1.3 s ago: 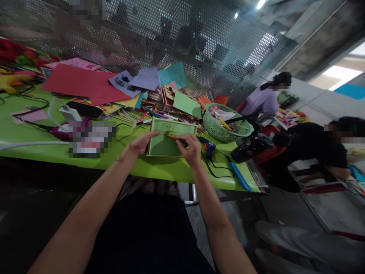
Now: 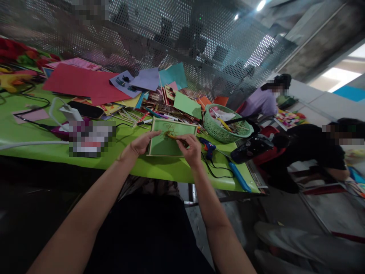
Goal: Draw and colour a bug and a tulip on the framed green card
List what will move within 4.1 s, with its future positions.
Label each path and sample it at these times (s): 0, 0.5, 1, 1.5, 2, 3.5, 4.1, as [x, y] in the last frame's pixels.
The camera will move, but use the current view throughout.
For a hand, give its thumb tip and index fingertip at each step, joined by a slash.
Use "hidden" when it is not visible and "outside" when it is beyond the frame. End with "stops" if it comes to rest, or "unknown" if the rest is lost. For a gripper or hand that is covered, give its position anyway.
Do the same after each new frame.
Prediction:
framed green card: [172, 138] [172, 139] [172, 138] [172, 138] [164, 131] [168, 126] [167, 126]
orange-yellow colouring pen: [176, 138] [175, 139] [176, 138] [176, 138] [180, 129] [171, 124] [174, 118]
left hand: [161, 133]/[167, 134] [162, 133]/[168, 134] [161, 133]/[167, 134] [161, 133]/[167, 134] [155, 126]/[159, 126] [157, 115]/[163, 119] [156, 115]/[163, 120]
right hand: [178, 140]/[176, 139] [177, 142]/[175, 141] [178, 141]/[175, 140] [178, 141]/[176, 140] [183, 132]/[181, 129] [175, 127]/[173, 123] [177, 121]/[174, 118]

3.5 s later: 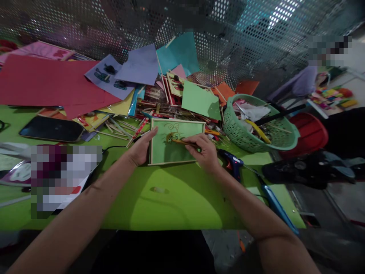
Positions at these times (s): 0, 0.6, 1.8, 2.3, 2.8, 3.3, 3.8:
orange-yellow colouring pen: [181, 142] [186, 133] [181, 140] stops
right hand: [188, 145]/[183, 141] [190, 138]/[186, 134] [187, 143]/[182, 139] stops

